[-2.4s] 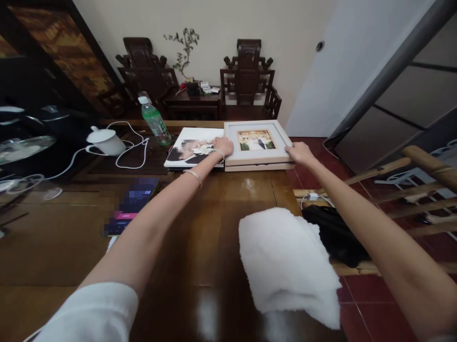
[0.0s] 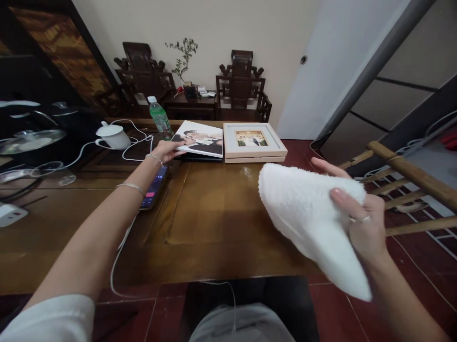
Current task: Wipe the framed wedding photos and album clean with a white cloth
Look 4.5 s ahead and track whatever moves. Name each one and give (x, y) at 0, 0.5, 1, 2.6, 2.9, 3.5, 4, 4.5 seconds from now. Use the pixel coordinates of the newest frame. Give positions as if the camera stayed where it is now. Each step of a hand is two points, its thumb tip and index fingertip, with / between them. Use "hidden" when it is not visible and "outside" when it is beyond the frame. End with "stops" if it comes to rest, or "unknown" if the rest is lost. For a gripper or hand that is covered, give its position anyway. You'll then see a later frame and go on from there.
white cloth: (314, 217) (323, 212) (323, 206) (258, 197) (259, 202) (264, 189) (263, 183) (264, 186)
white wedding album with couple portrait: (199, 139) (200, 161) (202, 201) (222, 197) (224, 196) (226, 195) stops
right hand: (326, 190)/(315, 191) (316, 206)/(330, 191) (330, 194)/(337, 186) (254, 226)/(241, 221) (247, 229)/(239, 228) (266, 215)/(251, 216) (262, 202)/(248, 199) (264, 209)/(249, 206)

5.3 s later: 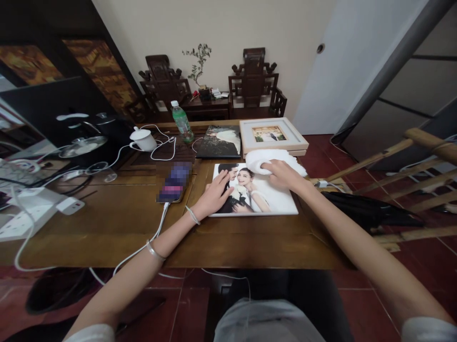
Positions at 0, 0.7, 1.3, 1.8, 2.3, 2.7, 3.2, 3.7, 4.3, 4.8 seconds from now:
white cloth: (275, 162) (288, 215) (259, 163) (269, 206) (259, 178) (255, 174) (272, 197) (247, 189) (270, 178) (235, 164)
left hand: (233, 188)/(233, 175) (229, 184)/(230, 174) (228, 184)/(229, 174) (228, 185)/(229, 174) (227, 185)/(230, 174) (227, 185)/(230, 173) (229, 185)/(230, 173) (219, 172)/(225, 164) (232, 187)/(234, 175) (231, 187)/(234, 176)
right hand: (275, 174)/(261, 171) (298, 244)/(279, 244) (253, 173)/(241, 170) (267, 232)/(250, 229) (254, 191)/(242, 188) (249, 190)/(237, 186) (275, 219)/(256, 218) (239, 212)/(230, 212) (270, 197)/(255, 194) (235, 169)/(227, 173)

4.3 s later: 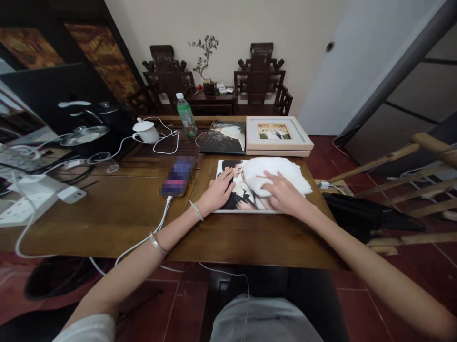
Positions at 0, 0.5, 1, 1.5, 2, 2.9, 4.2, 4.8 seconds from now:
white cloth: (275, 177) (240, 161) (291, 180) (290, 182) (290, 177) (283, 164) (283, 164) (290, 196)
right hand: (274, 195)/(259, 192) (240, 166)/(231, 169) (295, 199)/(278, 195) (292, 199)/(275, 195) (288, 195)/(273, 188) (284, 177)/(268, 172) (284, 179)/(268, 174) (298, 222)/(278, 221)

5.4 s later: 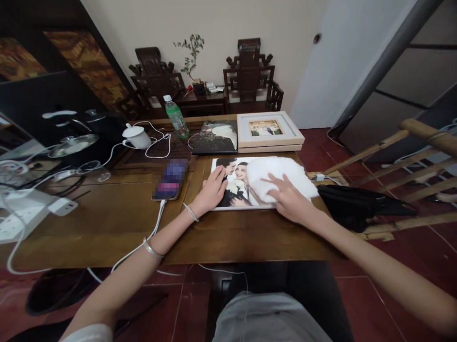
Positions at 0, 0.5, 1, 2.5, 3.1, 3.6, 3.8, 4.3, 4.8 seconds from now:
white cloth: (280, 179) (267, 176) (260, 162) (268, 207) (242, 185) (279, 182) (264, 164) (253, 158) (281, 174)
left hand: (227, 181)/(228, 170) (225, 182)/(228, 170) (226, 182)/(228, 170) (224, 180)/(226, 170) (210, 166)/(217, 160) (229, 183)/(230, 169) stops
right hand: (281, 200)/(266, 199) (267, 193)/(251, 192) (258, 176)/(246, 176) (264, 232)/(246, 230) (236, 206)/(225, 207) (280, 203)/(263, 200) (258, 178)/(245, 175) (251, 166)/(239, 167) (284, 193)/(267, 189)

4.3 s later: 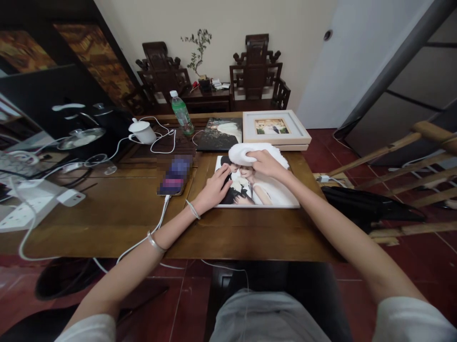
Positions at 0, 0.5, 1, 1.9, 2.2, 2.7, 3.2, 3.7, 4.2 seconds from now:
white cloth: (258, 157) (287, 174) (288, 197) (293, 206) (284, 181) (278, 164) (273, 191) (261, 158) (271, 206)
right hand: (256, 164)/(244, 165) (288, 193)/(271, 189) (298, 225)/(277, 225) (303, 234)/(281, 235) (291, 202)/(271, 200) (278, 181)/(262, 176) (275, 214)/(256, 211) (255, 172)/(244, 169) (268, 233)/(249, 230)

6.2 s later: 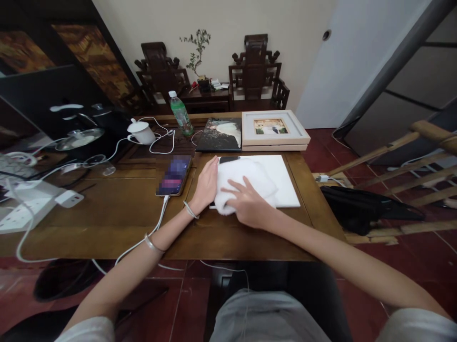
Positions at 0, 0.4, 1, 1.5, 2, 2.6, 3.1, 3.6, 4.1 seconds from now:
white cloth: (246, 184) (272, 190) (234, 158) (285, 164) (290, 206) (278, 157) (292, 206) (280, 164) (282, 175)
left hand: (216, 164)/(221, 157) (234, 181)/(232, 167) (234, 183)/(235, 173) (233, 182)/(233, 170) stops
right hand: (239, 206)/(227, 207) (274, 212)/(255, 210) (237, 165)/(227, 167) (286, 177)/(273, 174) (300, 234)/(279, 232) (284, 162)/(274, 163) (310, 235)/(286, 235) (286, 176)/(276, 178) (284, 193)/(268, 189)

